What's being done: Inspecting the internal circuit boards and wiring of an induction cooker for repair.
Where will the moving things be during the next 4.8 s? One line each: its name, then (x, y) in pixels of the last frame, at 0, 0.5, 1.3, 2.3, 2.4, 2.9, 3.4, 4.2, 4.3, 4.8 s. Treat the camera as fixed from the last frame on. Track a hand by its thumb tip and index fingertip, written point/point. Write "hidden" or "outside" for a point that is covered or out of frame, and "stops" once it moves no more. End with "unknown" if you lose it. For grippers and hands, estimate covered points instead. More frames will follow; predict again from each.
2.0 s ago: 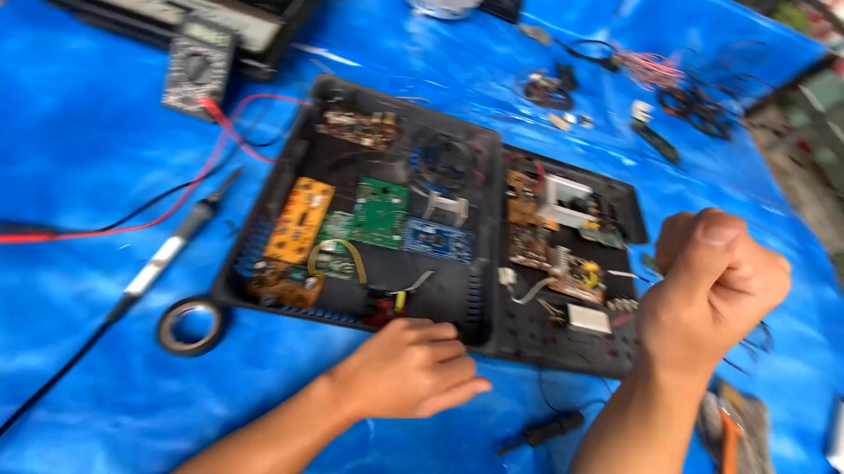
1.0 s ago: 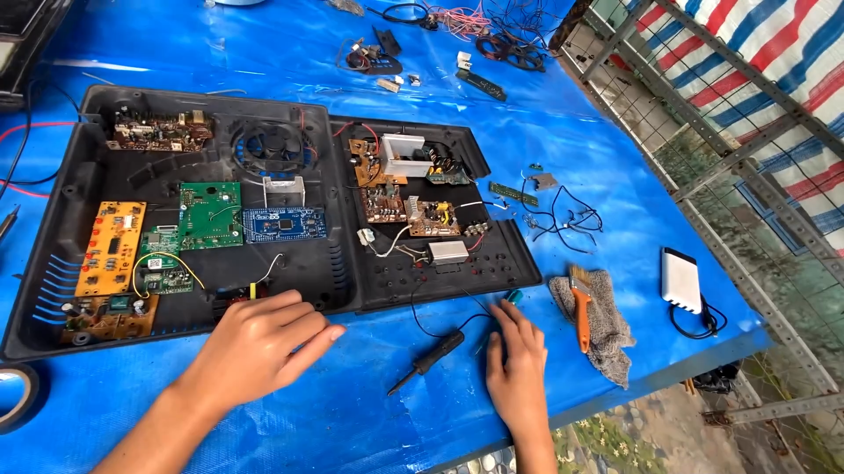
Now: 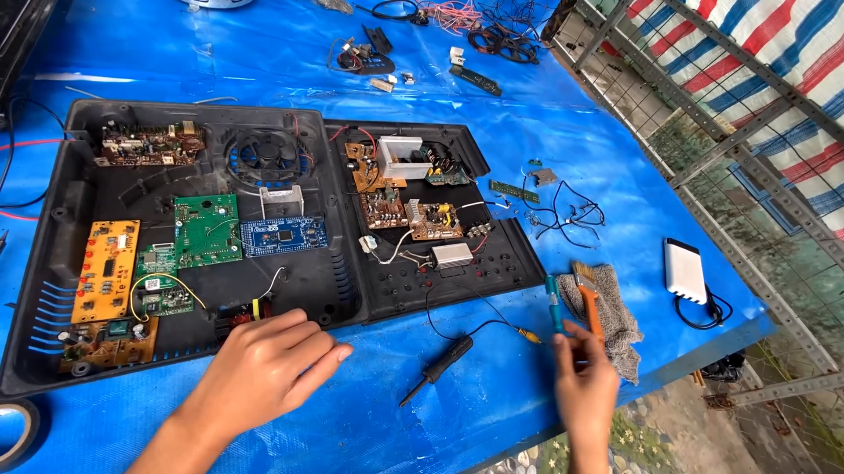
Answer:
thin black wire with yellow plug: (475, 329) (475, 329) (463, 332) (358, 265) (324, 259) (363, 277) (372, 317) (410, 330) (415, 284) (394, 260)
teal tester screwdriver: (555, 311) (522, 314) (497, 306) stops
left hand: (344, 352)/(322, 359) (343, 348)/(317, 359) (344, 352)/(322, 359) (269, 351)/(276, 311) (250, 341)/(266, 301) (334, 342)/(319, 296) (340, 341)/(305, 323) (343, 343)/(315, 319) (348, 350)/(327, 281) (366, 381)/(341, 395)
right hand: (560, 338)/(564, 325) (548, 333)/(546, 321) (511, 354)/(511, 337) (411, 254)/(404, 251) (406, 263)/(401, 260) (417, 272)/(411, 276) (418, 281)/(410, 284) (458, 276)/(452, 285) (455, 261)/(452, 266) (421, 273)/(421, 260)

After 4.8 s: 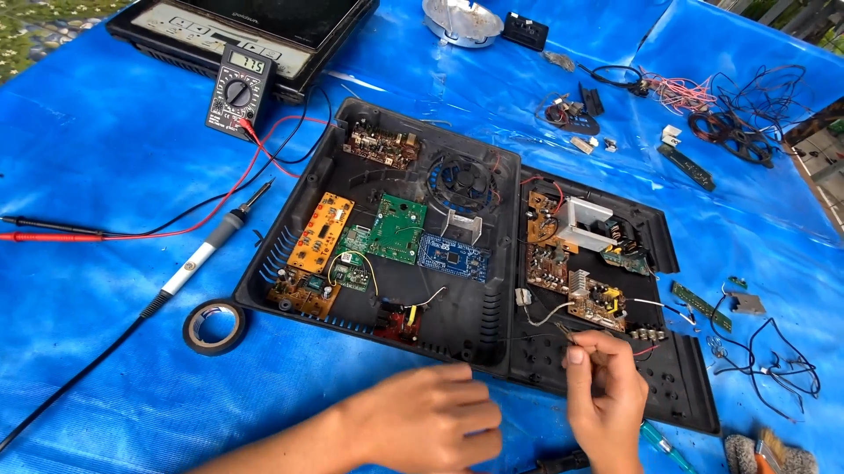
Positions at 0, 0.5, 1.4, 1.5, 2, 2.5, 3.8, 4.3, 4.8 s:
thin black wire with yellow plug: (564, 332) (570, 334) (560, 413) (542, 416) (586, 421) (588, 427) (580, 351) (575, 361) (577, 359)
left hand: (497, 442)/(467, 441) outside/(468, 448) (502, 471)/(452, 438) (503, 473)/(452, 438) (504, 467)/(452, 437) (503, 470)/(453, 440) outside/(450, 443) outside/(451, 442) outside/(454, 440)
right hand: (576, 354)/(579, 339) (602, 349)/(584, 347) (601, 363)/(603, 381) (591, 364)/(604, 389) (613, 379)/(625, 399) (633, 369)/(650, 395) (601, 371)/(623, 398) (591, 381)/(600, 392) (610, 385)/(624, 399)

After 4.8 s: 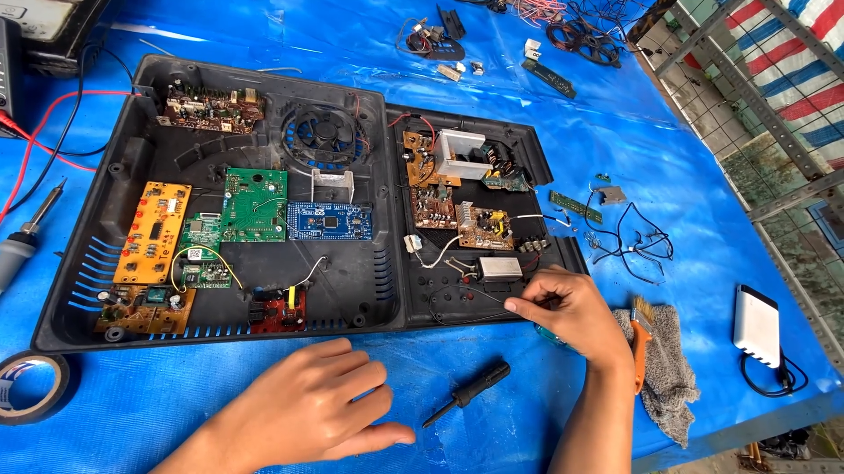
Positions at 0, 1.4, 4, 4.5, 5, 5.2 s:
thin black wire with yellow plug: (475, 290) (480, 286) (487, 332) (483, 328) (493, 339) (482, 338)
left hand: (414, 439)/(359, 413) (415, 411)/(381, 380) unknown
right hand: (507, 305)/(520, 313) (512, 290)/(532, 318) (530, 290)/(562, 325) (527, 287)/(568, 313) (537, 283)/(565, 315) (520, 280)/(549, 312)

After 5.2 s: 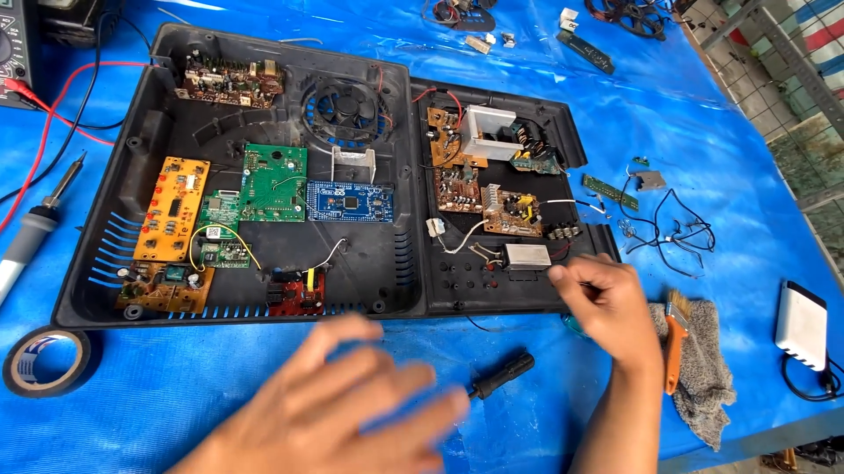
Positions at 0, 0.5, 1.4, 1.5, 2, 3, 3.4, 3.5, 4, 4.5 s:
thin black wire with yellow plug: (508, 329) (514, 323) (691, 150) (659, 164) (644, 139) (658, 149) (651, 146) (654, 144) (647, 144) (637, 144)
left hand: (438, 442)/(460, 400) (430, 361)/(424, 322) stops
right hand: (551, 270)/(581, 305) (550, 277)/(592, 305) (664, 244)/(646, 240) (656, 237)/(640, 231) (617, 238)/(608, 250) (625, 240)/(617, 247) (623, 240)/(617, 251) (620, 240)/(614, 243) (612, 242)/(610, 248) (611, 243)/(608, 251)

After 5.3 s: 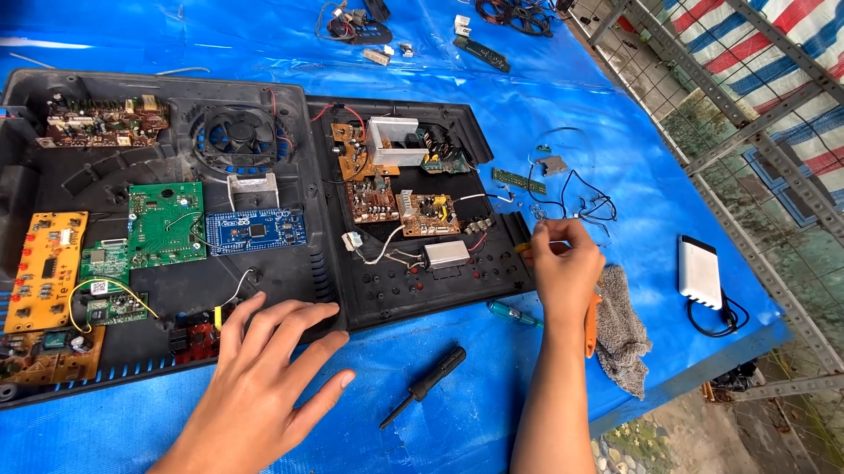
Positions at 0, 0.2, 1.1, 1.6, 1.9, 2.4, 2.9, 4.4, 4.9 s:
thin black wire with yellow plug: (561, 130) (551, 134) (536, 145) (562, 123) (556, 154) (215, 417) (382, 430) (329, 365) (320, 369)
left hand: (349, 378)/(345, 344) (349, 378)/(344, 344) (348, 379)/(342, 345) (348, 379)/(341, 346) (350, 382)/(350, 335) (358, 395)/(322, 311) (335, 393)/(320, 367) (321, 426)/(321, 412) (308, 451)/(277, 384)
right hand: (541, 227)/(538, 236) (539, 230)/(538, 238) (531, 240)/(532, 251) (544, 218)/(541, 228) (521, 231)/(496, 227) (342, 345)/(362, 333) (327, 377)/(346, 369) (380, 291)/(380, 279) (380, 291)/(381, 282)

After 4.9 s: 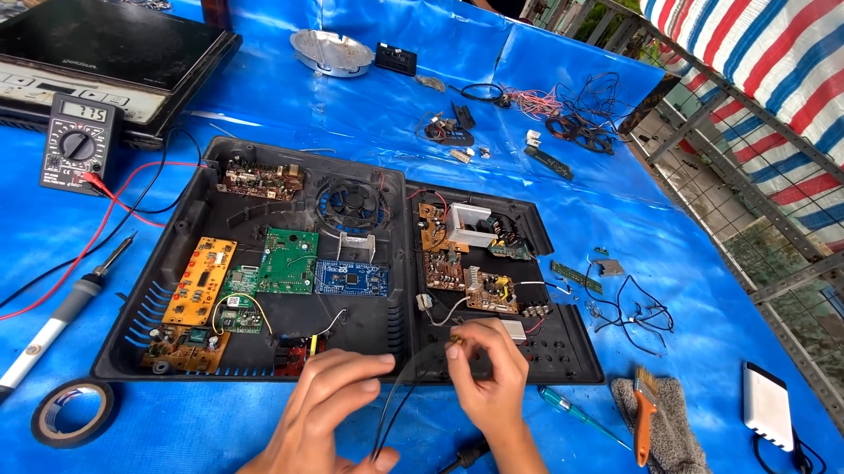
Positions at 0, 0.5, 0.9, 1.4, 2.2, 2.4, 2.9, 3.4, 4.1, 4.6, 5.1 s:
thin black wire with yellow plug: (393, 402) (437, 420) (469, 408) (483, 400) (421, 384) (428, 388) (412, 400) (413, 402) (427, 405) (675, 296) (612, 307)
left hand: (393, 458)/(381, 393) (418, 458)/(409, 463) (416, 447)/(423, 425) (421, 461)/outside (347, 363)/(368, 344) (353, 379)/(378, 351) (363, 393)/(377, 355) (357, 394)/(375, 358) (348, 392)/(369, 371) (361, 389)/(349, 352) (371, 395)/(371, 349)
right hand: (454, 343)/(455, 336) (451, 344)/(451, 335) (452, 358)/(441, 351) (490, 336)/(495, 326) (400, 367)/(397, 357) (395, 370)/(389, 359) (383, 372)/(380, 369) (394, 370)/(387, 360) (465, 367)/(464, 375) (658, 341)/(659, 340) (621, 327)/(669, 328)

